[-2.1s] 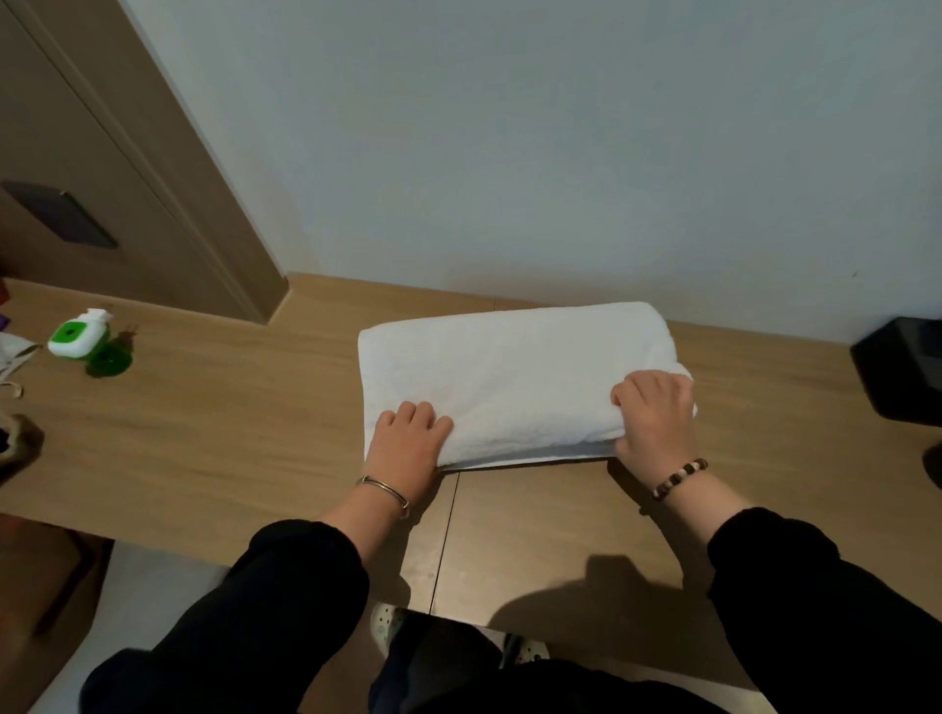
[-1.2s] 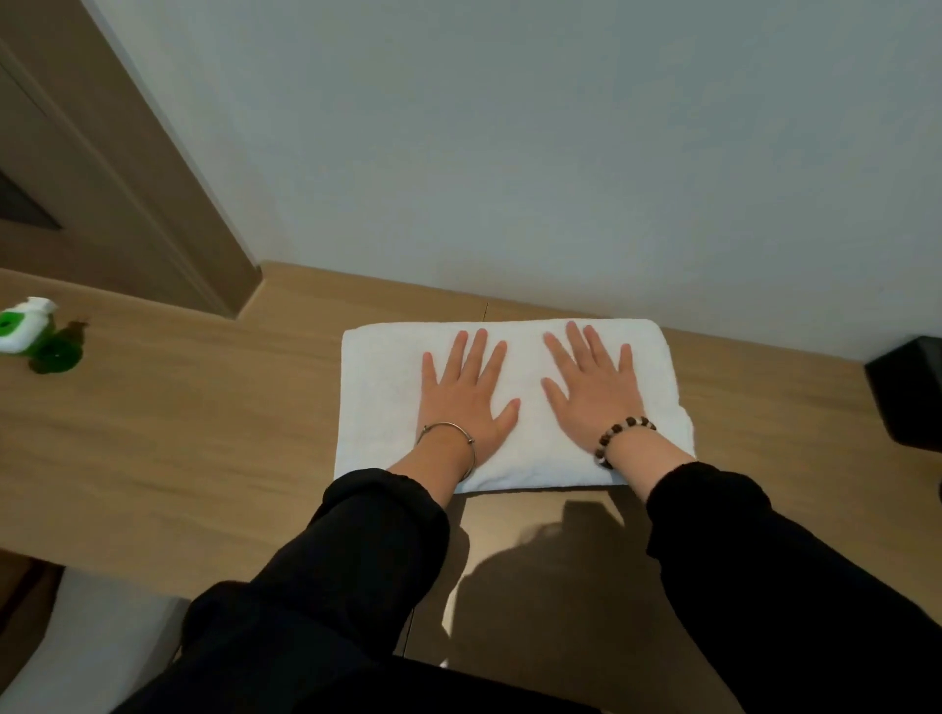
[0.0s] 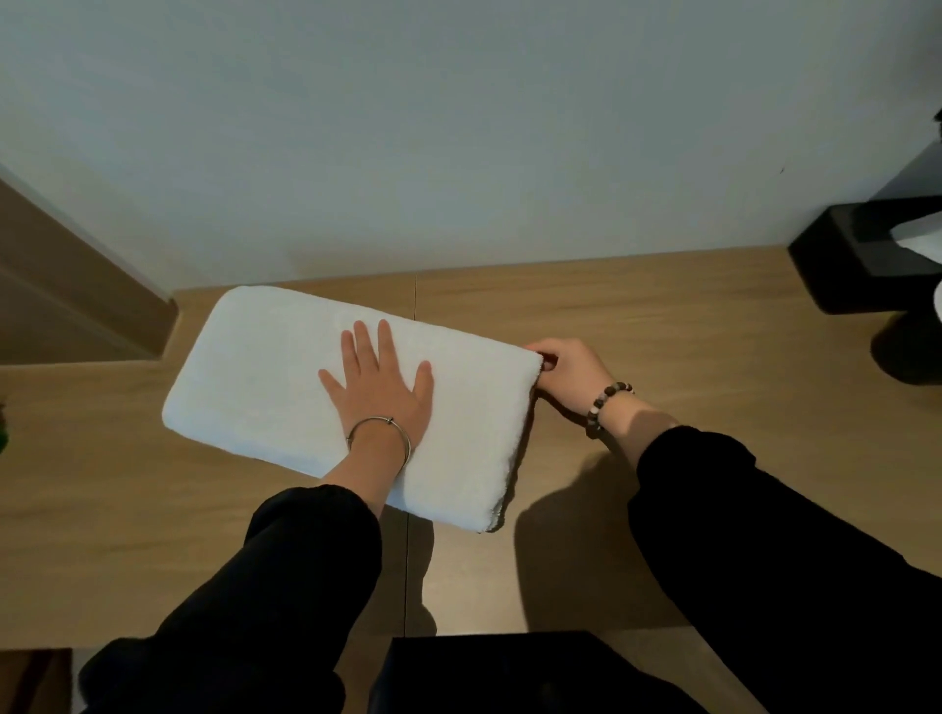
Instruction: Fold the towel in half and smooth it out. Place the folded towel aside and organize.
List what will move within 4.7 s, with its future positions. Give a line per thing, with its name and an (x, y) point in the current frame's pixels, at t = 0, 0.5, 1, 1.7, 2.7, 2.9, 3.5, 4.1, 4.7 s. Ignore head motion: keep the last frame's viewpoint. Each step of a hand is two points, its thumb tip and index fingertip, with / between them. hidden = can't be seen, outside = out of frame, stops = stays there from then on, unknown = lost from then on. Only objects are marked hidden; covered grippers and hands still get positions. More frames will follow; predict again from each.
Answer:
folded white terry towel: (359, 400) (360, 403) (428, 398) (464, 382) (452, 390) (447, 394) (291, 522) outside outside
left hand: (416, 362)/(375, 322) (414, 362)/(378, 322) (430, 382)/(415, 337) (299, 346)/(267, 356) (392, 360)/(385, 319) (386, 377)/(381, 349) (185, 553)/(180, 500) outside outside
right hand: (532, 372)/(514, 358) (492, 349)/(518, 358) (538, 347)/(557, 335) (432, 356)/(432, 310) (460, 343)/(454, 280) (475, 305)/(485, 276) (302, 477)/(293, 428) outside outside

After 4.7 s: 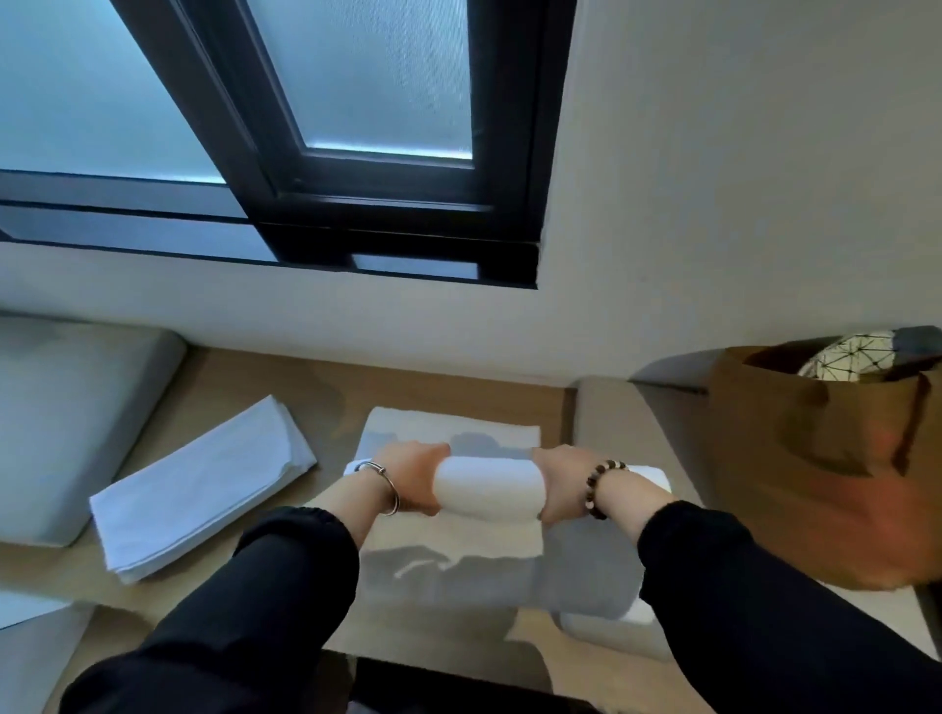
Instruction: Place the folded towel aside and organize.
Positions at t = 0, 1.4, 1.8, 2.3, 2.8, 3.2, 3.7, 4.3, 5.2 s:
folded white terry towel: (503, 527) (511, 488) (516, 486) (502, 498) (500, 489) (481, 499) (467, 499) (462, 493) (475, 490)
left hand: (433, 504)/(443, 472) (394, 444)/(389, 454) (367, 440)/(380, 436) (360, 443)/(371, 445) (390, 433)/(400, 410) (396, 439)/(400, 413) (397, 435)/(398, 413) (422, 445)/(428, 417) (418, 449)/(418, 415)
right hand: (537, 516)/(527, 481) (407, 424)/(421, 422) (398, 412)/(416, 414) (400, 423)/(403, 414) (414, 424)/(428, 405) (460, 412)/(477, 417) (523, 416)/(521, 432) (525, 423)/(531, 437) (458, 442)/(470, 416)

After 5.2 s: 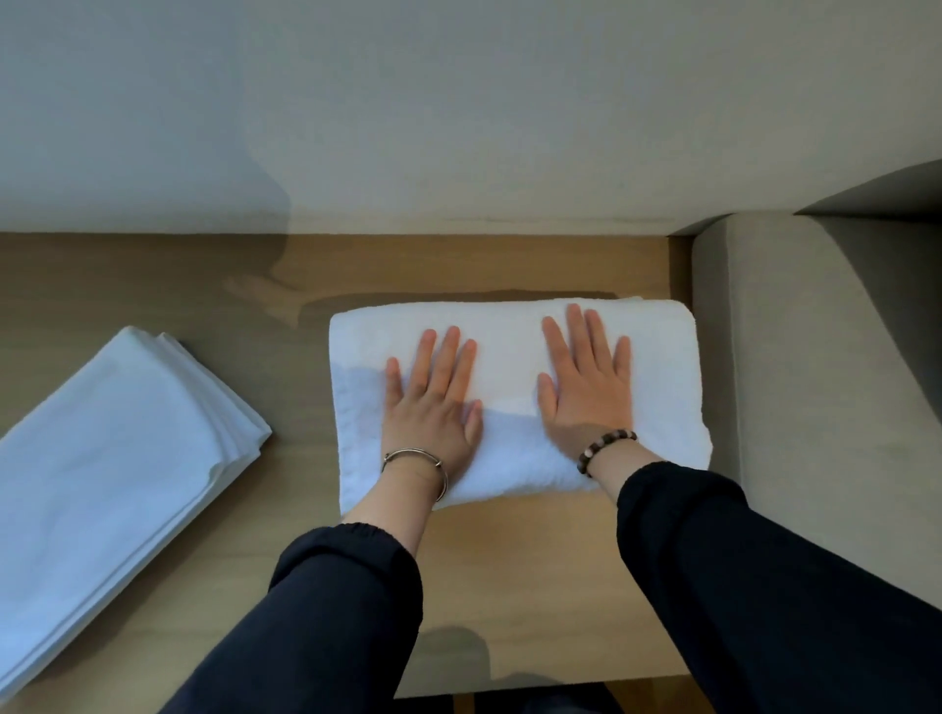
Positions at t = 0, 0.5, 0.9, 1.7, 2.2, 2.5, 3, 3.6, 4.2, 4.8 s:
folded white terry towel: (518, 400) (545, 379) (561, 378) (566, 314) (566, 314) (566, 314) (566, 314) (566, 314) hidden hidden
stack of thin folded white cloths: (96, 493) (96, 493) (96, 493) (116, 490) (174, 472) (167, 476) (144, 414) (499, 333) (514, 391) (525, 396)
left hand: (469, 399)/(461, 339) (375, 425)/(371, 441) (379, 446)/(373, 429) outside outside outside outside (255, 405)/(275, 384) (353, 398)/(352, 405) (328, 374)/(329, 385)
right hand: (542, 373)/(552, 318) (471, 393)/(478, 337) (458, 395)/(469, 335) (134, 444)/(171, 385) (158, 432)/(225, 385) (143, 430)/(205, 413) (95, 400)/(169, 367) (692, 340)/(708, 340) (701, 357)/(698, 390) (590, 356)/(613, 272)

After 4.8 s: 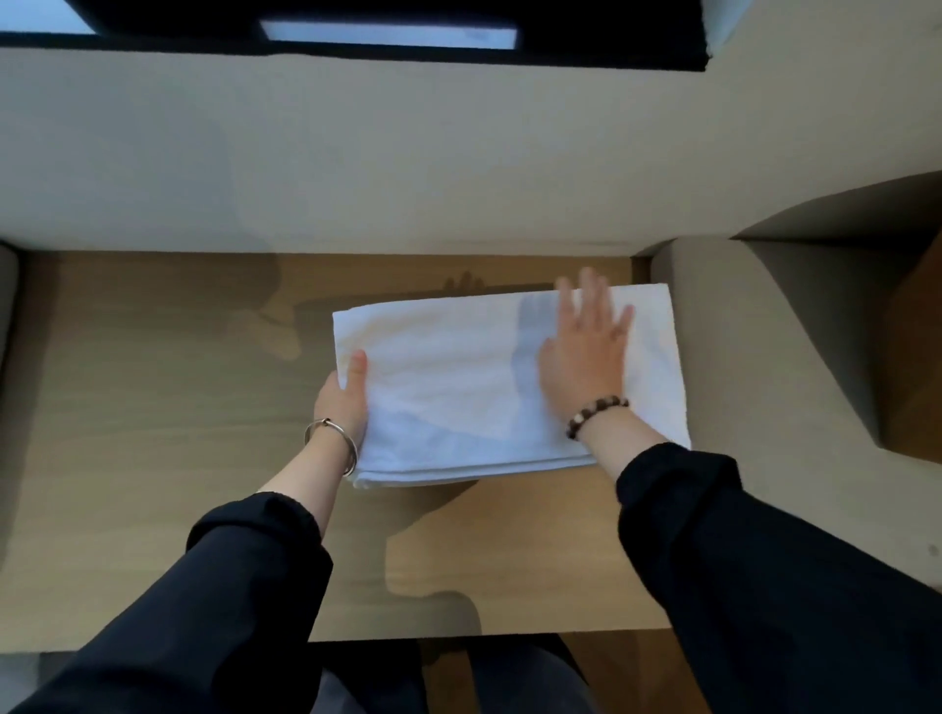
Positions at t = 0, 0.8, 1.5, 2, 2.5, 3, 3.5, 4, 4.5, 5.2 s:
stack of thin folded white cloths: (509, 383) (474, 387) (408, 374) (420, 359) (435, 352) (457, 372) (442, 367) (447, 368) (434, 381) (432, 391)
left hand: (354, 348)/(353, 363) (378, 411)/(360, 407) (388, 394)/(379, 362) (369, 317)/(355, 297) (350, 324)/(355, 318) (356, 353)/(358, 340) (368, 371)/(363, 359) (359, 370)/(364, 358) (375, 398)/(355, 378) (352, 439)/(348, 417)
right hand: (549, 338)/(565, 276) (406, 357)/(418, 305) (374, 270)/(389, 301) (381, 265)/(399, 299) (382, 264)/(395, 305) (364, 254)/(410, 295) (369, 244)/(401, 284) (369, 268)/(392, 299) (373, 268)/(400, 303) (379, 369)/(395, 312)

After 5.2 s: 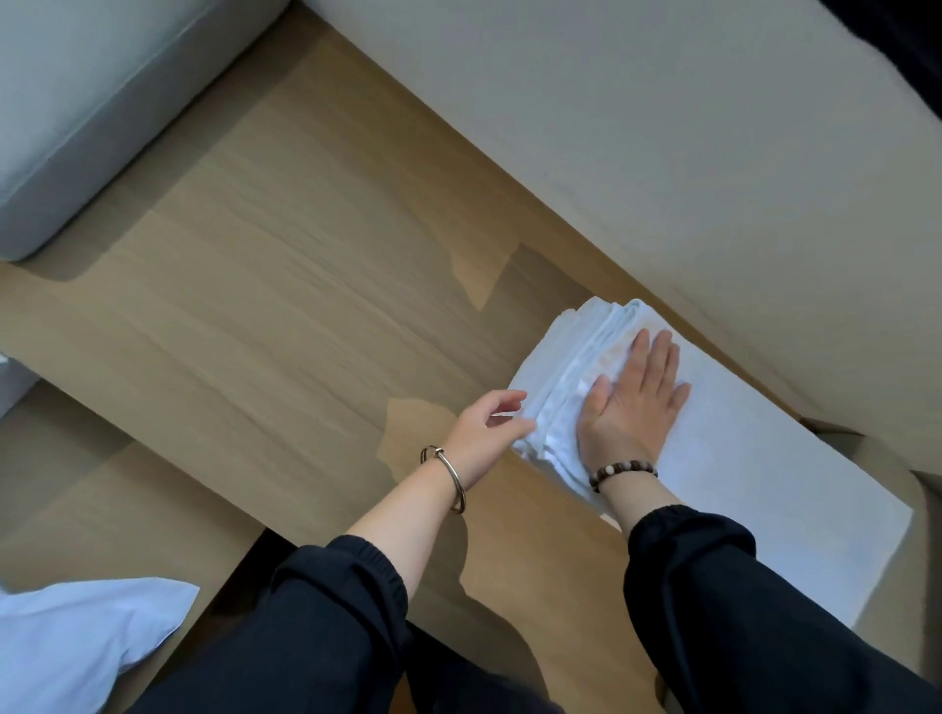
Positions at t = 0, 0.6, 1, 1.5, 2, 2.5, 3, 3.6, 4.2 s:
stack of thin folded white cloths: (714, 464) (712, 457) (731, 461) (728, 473) (748, 480) (726, 464) stops
left hand: (530, 423)/(529, 396) (506, 411)/(519, 395) (547, 370)/(550, 391) (587, 369)/(581, 358) (635, 360)/(614, 358) (596, 375)/(563, 394) (601, 371)/(570, 390) (577, 393)/(542, 381) (585, 384)/(559, 378)
right hand: (607, 379)/(646, 335) (611, 375)/(649, 329) (630, 364)/(652, 322) (649, 318)/(639, 303) (654, 328)/(647, 331) (633, 311)/(618, 319) (638, 310)/(637, 309) (628, 313)/(640, 326) (623, 333)/(626, 335)

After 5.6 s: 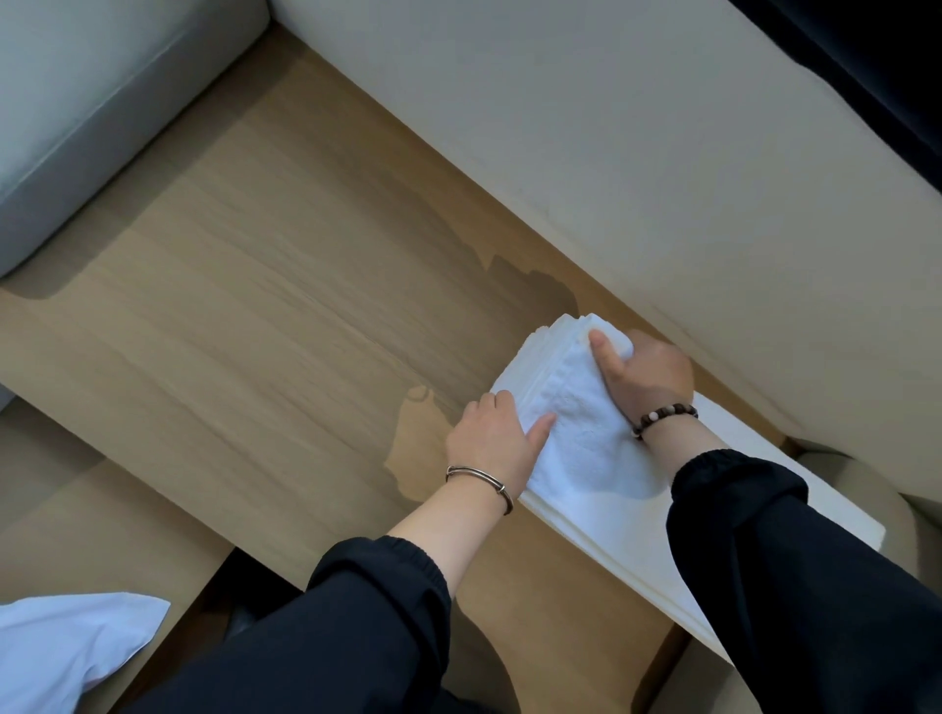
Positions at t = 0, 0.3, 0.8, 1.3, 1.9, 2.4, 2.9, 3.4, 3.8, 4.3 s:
stack of thin folded white cloths: (680, 478) (671, 479) (679, 495) (651, 498) (652, 496) (645, 488) (667, 487) (671, 498) (673, 501) (673, 506)
left hand: (548, 405)/(504, 406) (539, 430)/(512, 398) (487, 455)/(482, 429) (469, 475)/(474, 450) (482, 466)/(479, 443) (470, 468)/(476, 447) (490, 453)/(492, 442) (490, 464)/(489, 451) (498, 477)/(490, 446) (517, 493)/(497, 442)
right hand: (595, 333)/(623, 370) (599, 320)/(622, 366) (575, 357)/(560, 324) (520, 414)/(473, 441) (532, 438)/(502, 438) (501, 440)/(476, 445) (524, 415)/(506, 419) (504, 456)/(490, 438) (510, 452)/(503, 449) (520, 453)/(513, 457)

